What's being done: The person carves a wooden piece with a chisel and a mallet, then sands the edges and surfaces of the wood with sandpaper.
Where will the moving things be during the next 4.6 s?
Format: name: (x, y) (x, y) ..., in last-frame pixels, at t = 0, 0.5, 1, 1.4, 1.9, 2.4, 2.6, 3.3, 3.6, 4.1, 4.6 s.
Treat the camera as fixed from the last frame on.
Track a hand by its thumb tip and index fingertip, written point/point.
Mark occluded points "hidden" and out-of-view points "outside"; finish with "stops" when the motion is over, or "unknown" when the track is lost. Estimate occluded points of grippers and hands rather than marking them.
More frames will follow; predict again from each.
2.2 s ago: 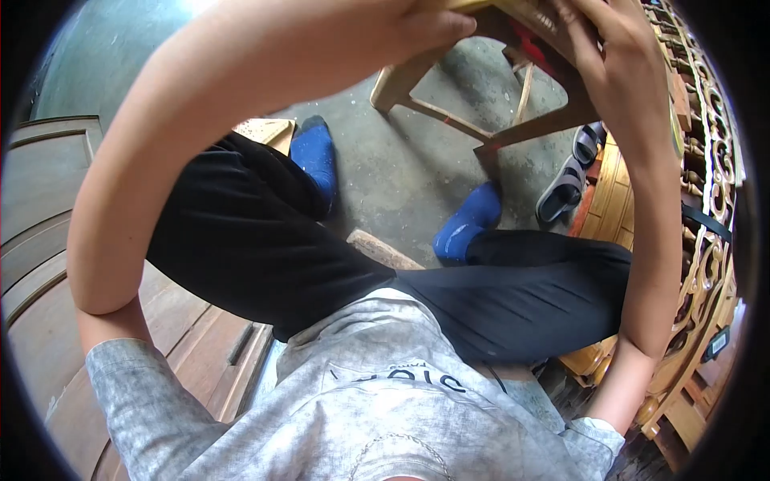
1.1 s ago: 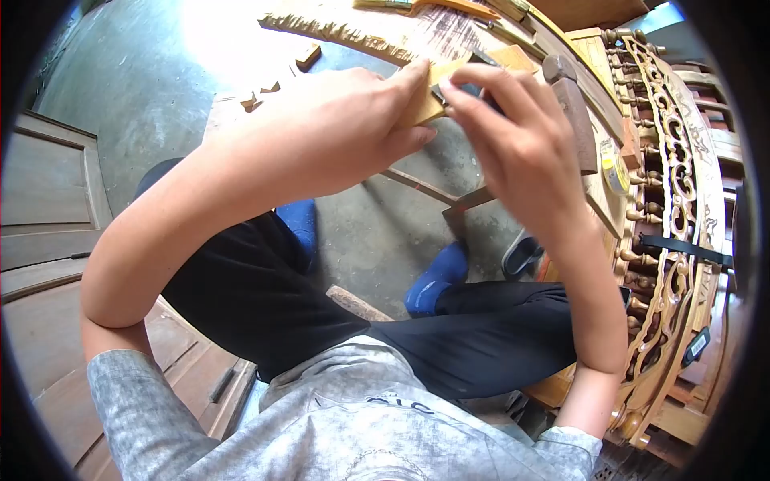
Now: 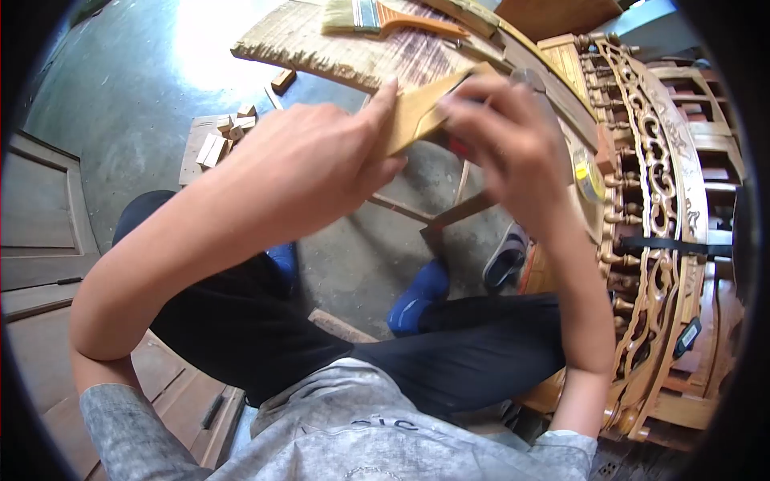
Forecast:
carved yellow wooden piece: (419, 111) (423, 100) (407, 101) (417, 91) (416, 87) (401, 95) (412, 88) stops
folded black sandpaper: (463, 94) (492, 78) (436, 78) (482, 67) (518, 70) (459, 87) (500, 68) (491, 77) (496, 77) (492, 77) (490, 71)
left hand: (395, 162)/(383, 86) (393, 152)/(380, 75) (383, 158)/(383, 76) (379, 154)/(377, 71) (374, 143)/(362, 72) (379, 145)/(370, 72) (376, 143)/(366, 71) (373, 138)/(374, 67) stops
right hand: (470, 127)/(461, 108) (477, 110)/(463, 90) (455, 116)/(439, 96) (457, 111)/(438, 89) (503, 91)/(498, 76) (469, 107)/(461, 88) (492, 94)/(493, 82) (482, 98)/(486, 76) (484, 97)/(486, 77) stops

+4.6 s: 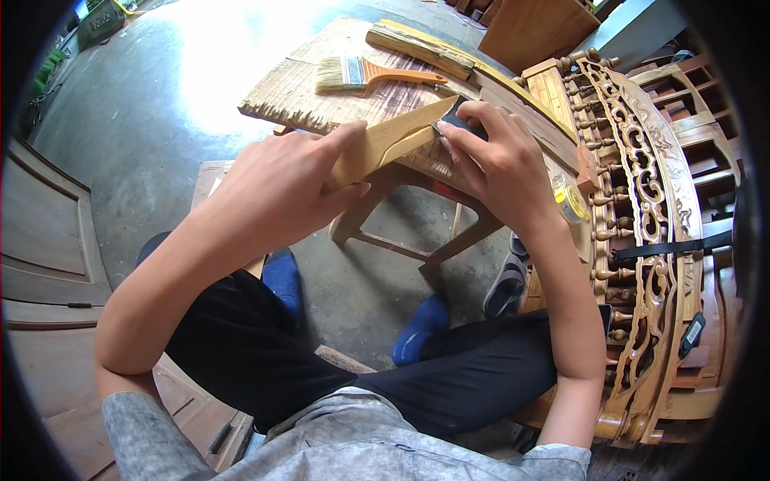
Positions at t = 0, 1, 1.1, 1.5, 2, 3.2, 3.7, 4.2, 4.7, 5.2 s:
folded black sandpaper: (457, 119) (458, 121) (460, 118) (467, 118) (472, 118) (442, 129) (453, 119) (464, 115) (442, 129) (435, 121)
right hand: (454, 146)/(452, 130) (451, 147)/(449, 132) (453, 144)/(452, 130) (459, 146)/(454, 130) (461, 144)/(455, 129) (437, 156)/(432, 137) (447, 146)/(441, 131) (446, 144)/(444, 129) (431, 154)/(434, 140) (436, 146)/(436, 136)

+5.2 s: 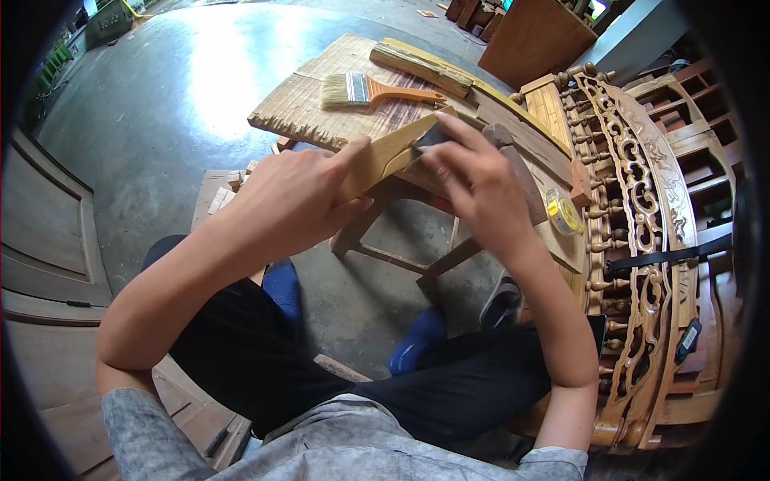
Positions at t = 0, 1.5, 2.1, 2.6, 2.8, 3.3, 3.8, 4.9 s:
folded black sandpaper: (433, 138) (396, 172) (402, 168) (396, 177) (412, 163) (394, 185) (397, 189) (404, 184)
left hand: (360, 203)/(357, 142) (372, 204)/(340, 163) (371, 206)/(337, 166) (369, 208)/(337, 172) (368, 207)/(338, 170) (367, 212)/(337, 175) stops
right hand: (434, 162)/(434, 153) (389, 207)/(375, 176) (396, 205)/(381, 179) (395, 207)/(381, 184) (402, 201)/(390, 175) (391, 216)/(387, 192) (390, 210)/(396, 156) (397, 207)/(399, 165)

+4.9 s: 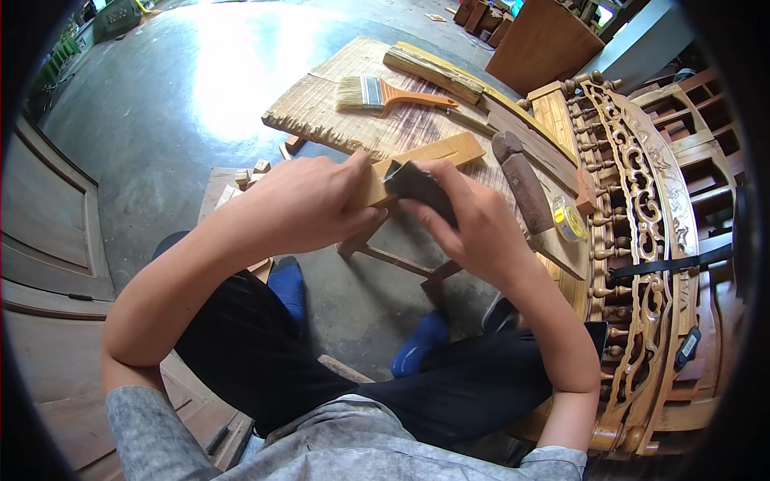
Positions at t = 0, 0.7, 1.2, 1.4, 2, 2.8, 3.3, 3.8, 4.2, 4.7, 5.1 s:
folded black sandpaper: (420, 189) (419, 191) (418, 199) (417, 201) (414, 204) (427, 180) (441, 170) (412, 197) (416, 195) (475, 146) (431, 182)
right hand: (412, 210)/(415, 170) (410, 213)/(415, 164) (411, 220)/(410, 171) (412, 221)/(409, 173) (408, 222)/(402, 173) (419, 200)/(423, 158) (434, 186)/(437, 156) (422, 207)/(419, 168) (433, 199)/(431, 163) (461, 169)/(460, 145) (444, 178)/(442, 157)

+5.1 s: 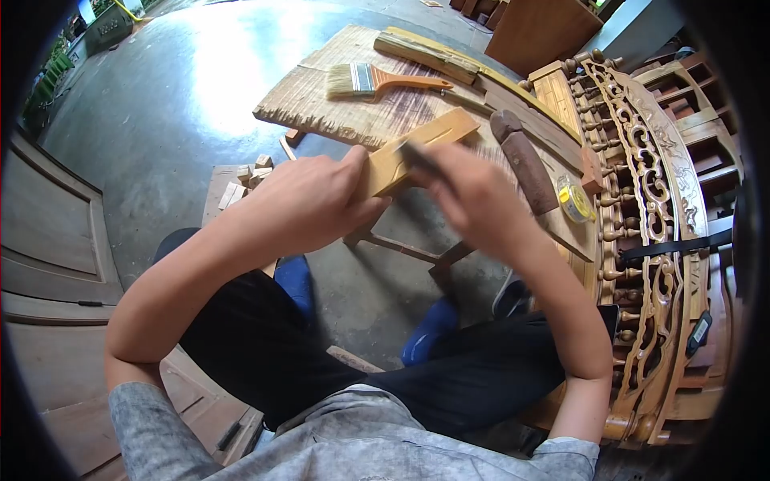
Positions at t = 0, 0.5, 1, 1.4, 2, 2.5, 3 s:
carved yellow wooden piece: (403, 153) (404, 151) (399, 148) (411, 143) (399, 147) (401, 131) (414, 127)
folded black sandpaper: (423, 164) (473, 123) (478, 115) (497, 102) (425, 102) stops
brown sandpaper roll: (525, 161) (525, 161) (520, 158) (517, 156) (512, 152) (497, 141) (520, 162)
left hand: (386, 201)/(347, 177) (384, 201)/(344, 177) (379, 196)/(343, 162) (372, 191)/(350, 145) (363, 177)/(346, 140) (369, 147)/(358, 118) (348, 130)/(363, 107)
right hand: (438, 159)/(435, 138) (459, 139)/(458, 122) (474, 127)/(485, 103) (499, 117)/(515, 75) (512, 159)/(522, 111) (487, 138)/(492, 108) (497, 114)/(500, 92)

